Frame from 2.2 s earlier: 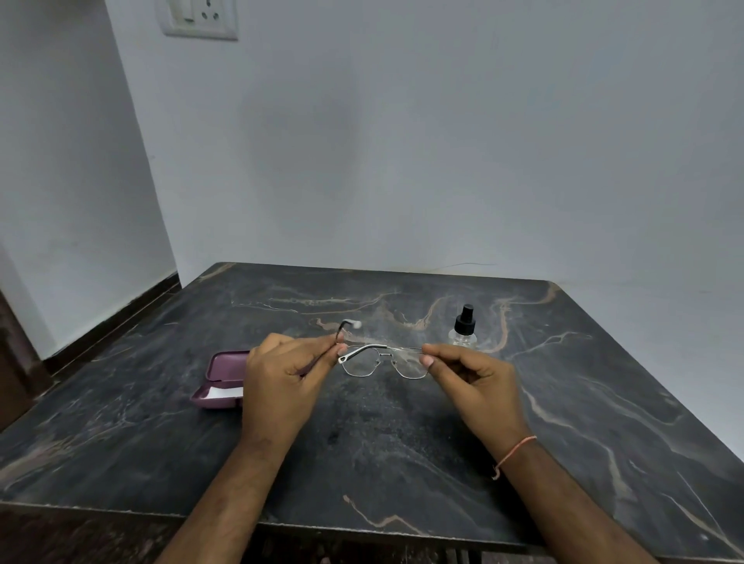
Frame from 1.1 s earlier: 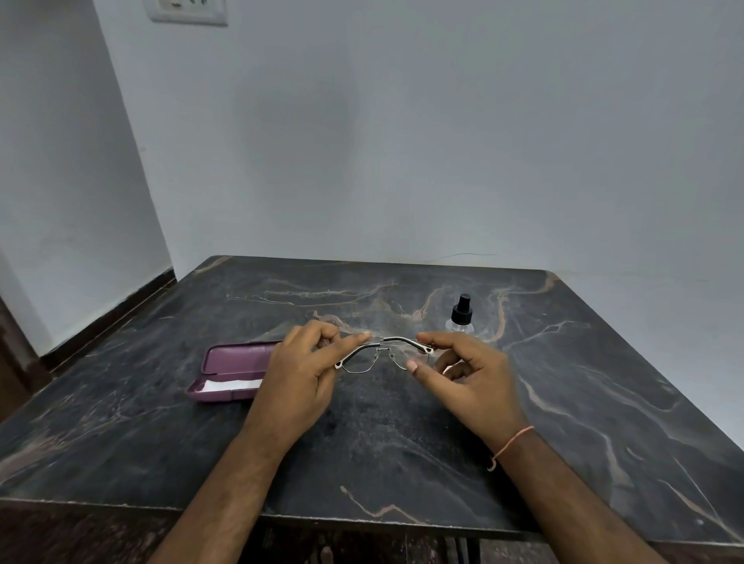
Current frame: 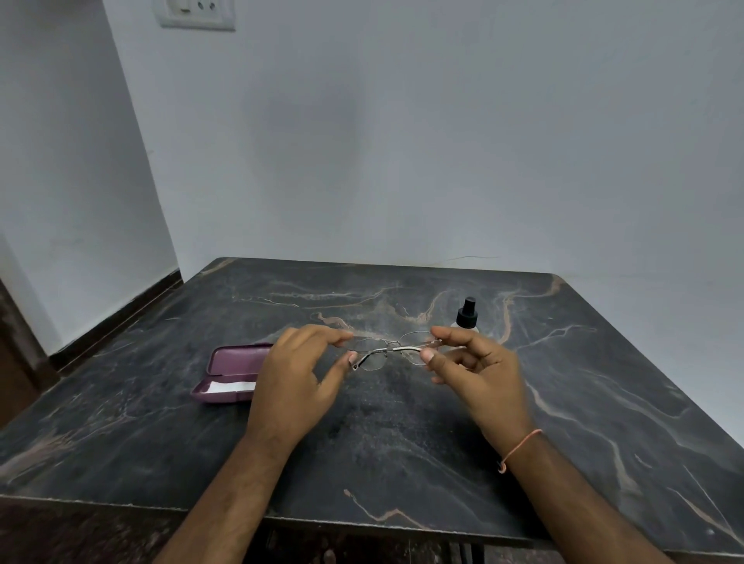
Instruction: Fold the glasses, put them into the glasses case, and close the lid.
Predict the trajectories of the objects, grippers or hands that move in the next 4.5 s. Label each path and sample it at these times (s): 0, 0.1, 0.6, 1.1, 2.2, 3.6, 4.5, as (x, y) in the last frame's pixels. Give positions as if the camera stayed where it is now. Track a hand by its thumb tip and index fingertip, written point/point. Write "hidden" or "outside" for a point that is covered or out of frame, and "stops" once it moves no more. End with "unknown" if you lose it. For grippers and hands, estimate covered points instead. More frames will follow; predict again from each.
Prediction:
metal-framed eyeglasses: (392, 352) (391, 346) (384, 349) (363, 349) (257, 361) (254, 383) (254, 386)
left hand: (350, 354)/(348, 336) (350, 351)/(346, 331) (362, 347)/(376, 360) (358, 350)/(372, 360) (256, 351)/(248, 366) (254, 374)/(253, 374) (265, 384)/(263, 376)
right hand: (427, 355)/(433, 331) (426, 356)/(432, 333) (412, 360)/(413, 346) (383, 388)/(374, 367) (417, 363)/(410, 342) (418, 362)/(409, 352) (419, 359)/(409, 353)

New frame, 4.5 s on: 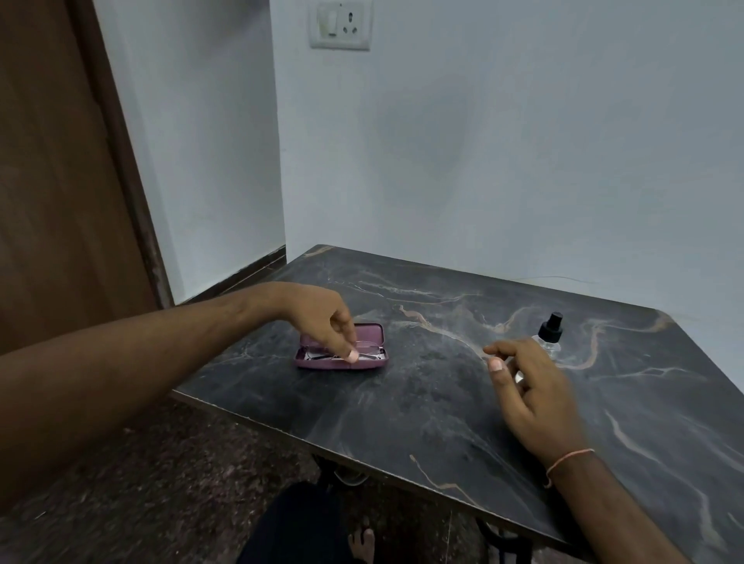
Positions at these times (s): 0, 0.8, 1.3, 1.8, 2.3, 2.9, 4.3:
metal-framed eyeglasses: (344, 354) (370, 365) (441, 383) (438, 376) (437, 377) (437, 377) hidden
purple glasses case: (342, 348) (366, 354) (440, 373) (440, 370) (438, 371) (437, 374) (434, 379)
left hand: (354, 353)/(351, 348) (365, 372)/(379, 349) (437, 396)/(447, 364) (405, 375)/(403, 324) (404, 387)/(401, 323) (402, 391)/(408, 332) (401, 380)/(407, 357)
right hand: (497, 359)/(487, 353) (496, 359)/(487, 354) (489, 359)/(487, 353) (471, 376)/(488, 343) (459, 403)/(482, 337) (463, 407)/(473, 348) (468, 393)/(467, 382)

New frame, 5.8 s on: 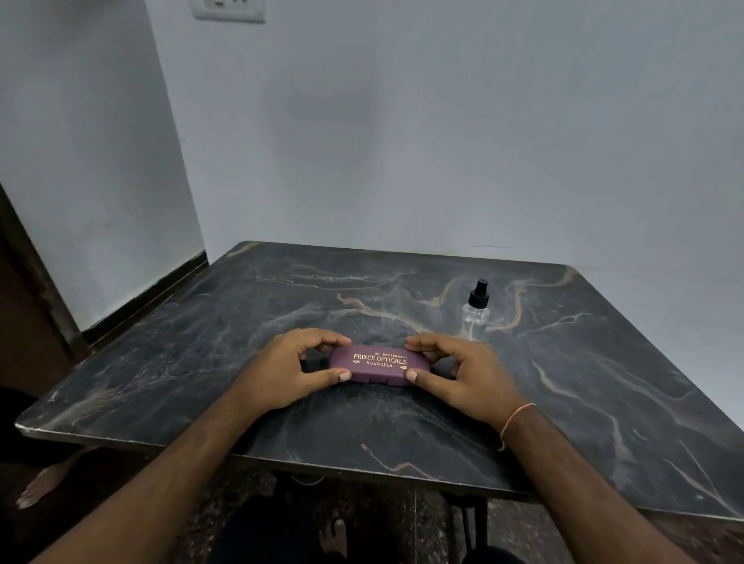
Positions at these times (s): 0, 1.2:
purple glasses case: (379, 364) (415, 381)
left hand: (347, 371)/(350, 338) (383, 398)/(379, 351)
right hand: (411, 374)/(410, 341) (445, 400)/(449, 350)

